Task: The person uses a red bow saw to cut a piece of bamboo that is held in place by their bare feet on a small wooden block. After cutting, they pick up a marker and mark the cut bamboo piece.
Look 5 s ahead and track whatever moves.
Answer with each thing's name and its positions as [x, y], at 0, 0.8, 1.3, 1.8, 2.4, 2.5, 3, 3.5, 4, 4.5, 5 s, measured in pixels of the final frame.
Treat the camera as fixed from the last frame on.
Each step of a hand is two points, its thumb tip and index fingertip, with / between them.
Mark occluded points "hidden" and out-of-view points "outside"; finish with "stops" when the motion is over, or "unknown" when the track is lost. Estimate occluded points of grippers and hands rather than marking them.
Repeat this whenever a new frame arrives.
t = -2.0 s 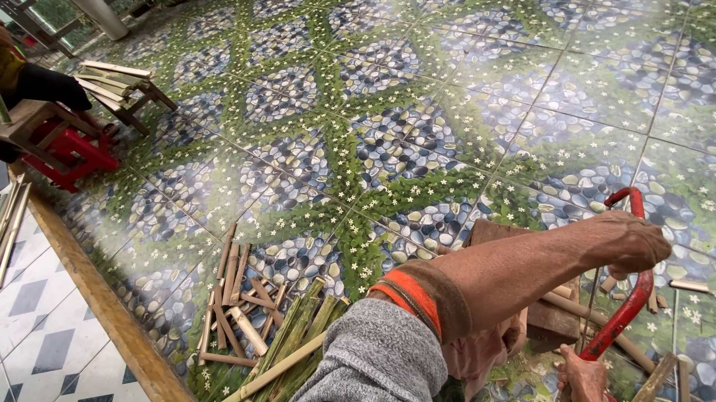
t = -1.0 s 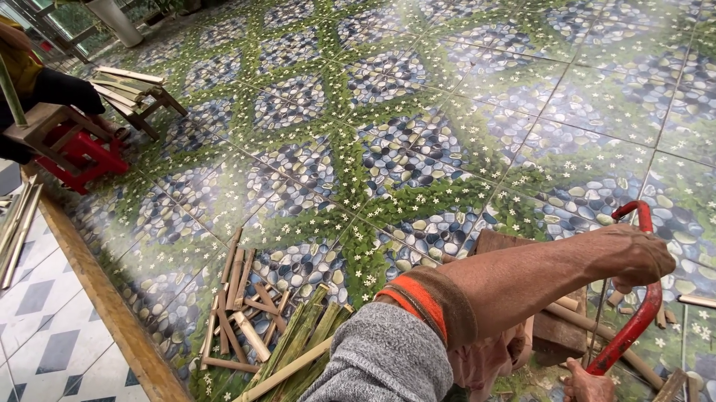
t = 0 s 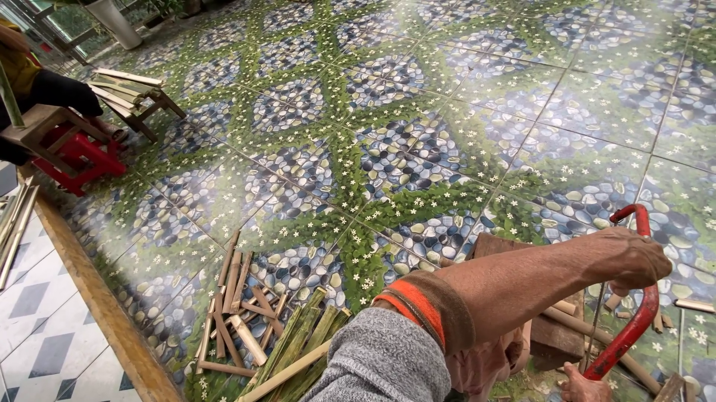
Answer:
red bow saw: [649, 299] [652, 298] [652, 297] [650, 297] [652, 296] [652, 296] [653, 295] [650, 296] [655, 293] [686, 306] [684, 309]
left hand: [619, 282]/[633, 280] [619, 277]/[640, 276] [616, 279]/[638, 275] [613, 280]/[631, 277] [615, 278]/[638, 275] [616, 277]/[636, 276] [616, 280]/[639, 276] [613, 278]/[634, 276] [625, 287]/[647, 288] [608, 258]/[610, 260] [603, 272]/[605, 273]
right hand: [564, 361]/[569, 381] [567, 362]/[571, 382] [567, 362]/[573, 381] [565, 362]/[569, 383] [565, 362]/[571, 383] [566, 362]/[573, 383] [566, 362]/[574, 383] [565, 361]/[570, 383] [576, 362]/[577, 381] [582, 353]/[592, 377] [584, 354]/[587, 373]

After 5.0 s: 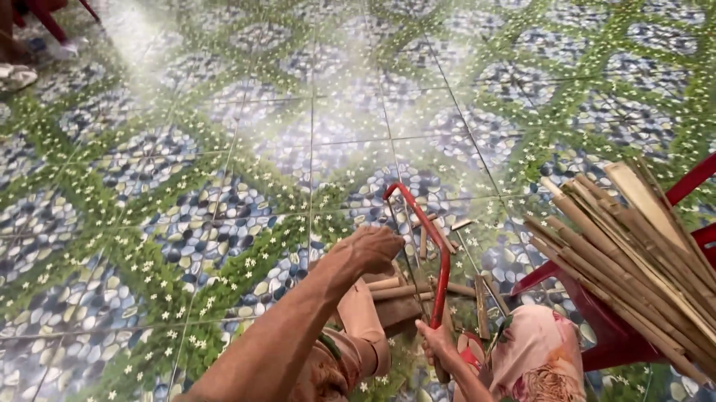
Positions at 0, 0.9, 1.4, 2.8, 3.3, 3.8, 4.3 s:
red bow saw: [443, 248] [439, 251] [435, 246] [434, 242] [432, 241] [423, 244] [421, 244]
long flat bamboo strip: [386, 294] [386, 294] [386, 294] [386, 294] [366, 302] stops
left hand: [383, 261]/[383, 263] [384, 264]/[389, 259] [386, 262]/[385, 260] [371, 270]/[361, 265] [403, 304]/[395, 283] [411, 299]/[399, 280] [412, 298]/[399, 279]

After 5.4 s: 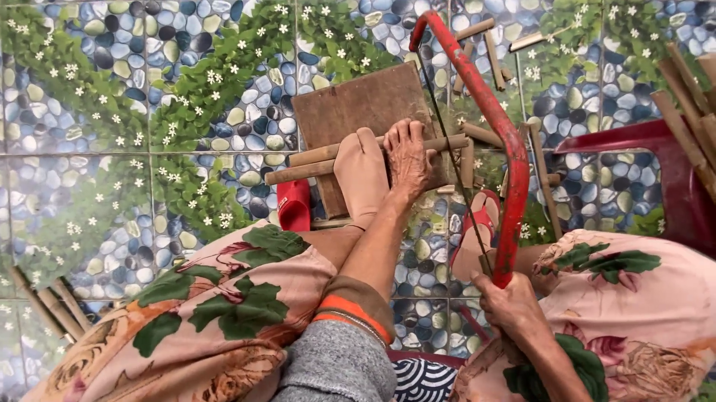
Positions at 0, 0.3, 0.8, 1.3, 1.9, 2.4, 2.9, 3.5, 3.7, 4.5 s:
red bow saw: [506, 132] [487, 91] [480, 93] [474, 135] [469, 126] [433, 152] [458, 112] [513, 95] stops
long flat bamboo strip: [369, 160] [372, 162] [365, 159] [363, 162] [369, 132] [663, 73] [416, 228] [326, 227] [429, 276] [501, 184]
left hand: [434, 151]/[423, 132] [438, 155]/[427, 133] [438, 153]/[425, 131] [423, 160]/[422, 140] [426, 115]/[427, 99] outside [504, 216]/[519, 200] [523, 134]/[513, 125] [616, 167]/[581, 150] [602, 160]/[599, 131]
right hand: [473, 272]/[495, 294] [442, 215]/[475, 209] [446, 244]/[455, 245] [453, 240]/[454, 255] [445, 219]/[452, 230] [444, 228]/[461, 232] [485, 204]/[498, 204] outside/[690, 61] [666, 189]/outside [692, 170]/[667, 169]

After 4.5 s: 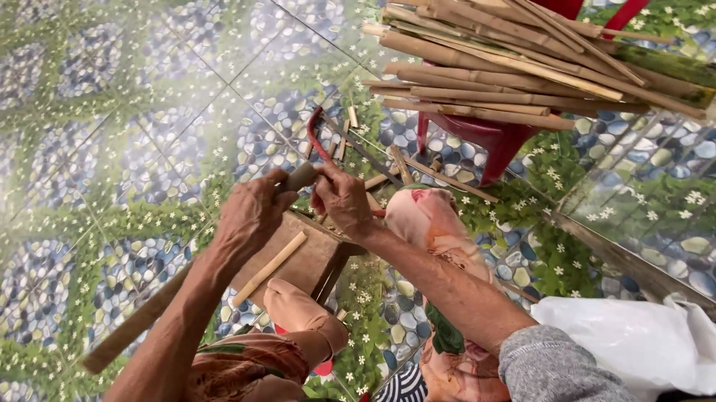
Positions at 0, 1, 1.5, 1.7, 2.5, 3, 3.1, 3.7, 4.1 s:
long flat bamboo strip: [201, 268] [186, 245] [210, 213] [211, 219] [181, 240] [174, 252] [176, 255] [209, 233] [199, 226]
left hand: [294, 200]/[292, 187] [279, 191]/[272, 191] [287, 171]/[279, 163] [284, 177]/[279, 165] [243, 227]/[237, 194] [231, 238]/[232, 205] [231, 238]/[235, 205] [275, 223]/[284, 183] [275, 195]/[281, 166]
right hand: [317, 176]/[308, 184] [303, 184]/[296, 177] [277, 220]/[265, 222] [259, 239]/[248, 242] [453, 255]/[452, 265] [443, 269]/[442, 273] [446, 270]/[449, 271] [473, 218]/[470, 221] [549, 140]/[561, 130]

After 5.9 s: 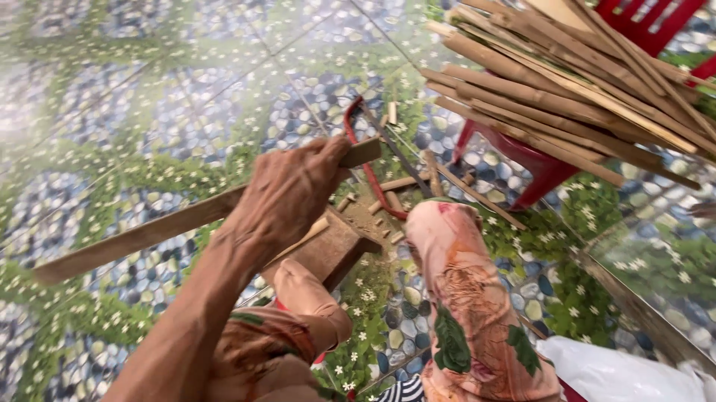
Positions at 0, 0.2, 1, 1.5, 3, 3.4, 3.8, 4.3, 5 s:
long flat bamboo strip: [210, 210] [226, 203] [219, 211] [215, 215] [238, 217] [265, 194] [261, 221] [245, 171] [231, 103]
large knife with orange handle: hidden hidden hidden [267, 133] [317, 168] [329, 160] [377, 134] [356, 168] [366, 170]
left hand: [345, 171]/[335, 163] [344, 159]/[343, 156] [272, 129]/[250, 101] [278, 149]/[276, 140] [283, 158]/[300, 146] [309, 152]/[311, 141] [341, 180]/[345, 175] [336, 167]/[336, 164] [247, 116]/[154, 94]

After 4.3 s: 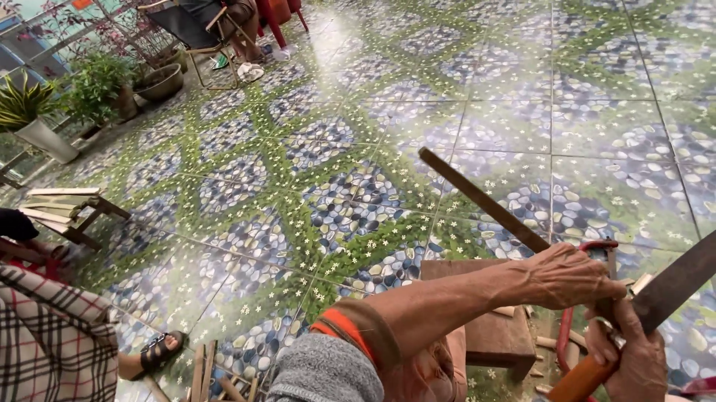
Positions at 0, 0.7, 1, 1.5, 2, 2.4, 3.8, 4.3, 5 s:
long flat bamboo strip: [520, 229] [585, 189] [594, 142] [704, 191] [674, 208] [678, 218] [545, 237] hidden hidden
large knife with orange handle: [643, 313] [661, 325] [627, 319] outside outside outside hidden hidden hidden
left hand: [608, 293]/[608, 290] [627, 215]/[589, 162] [628, 215]/[635, 223] [646, 226]/[654, 227] [649, 228]/[653, 231] [649, 236]/[652, 236] [604, 259]/[605, 249] unknown
right hand: [625, 295]/[602, 302] [639, 303]/[619, 304] [638, 299]/[594, 300] outside outside outside outside unknown

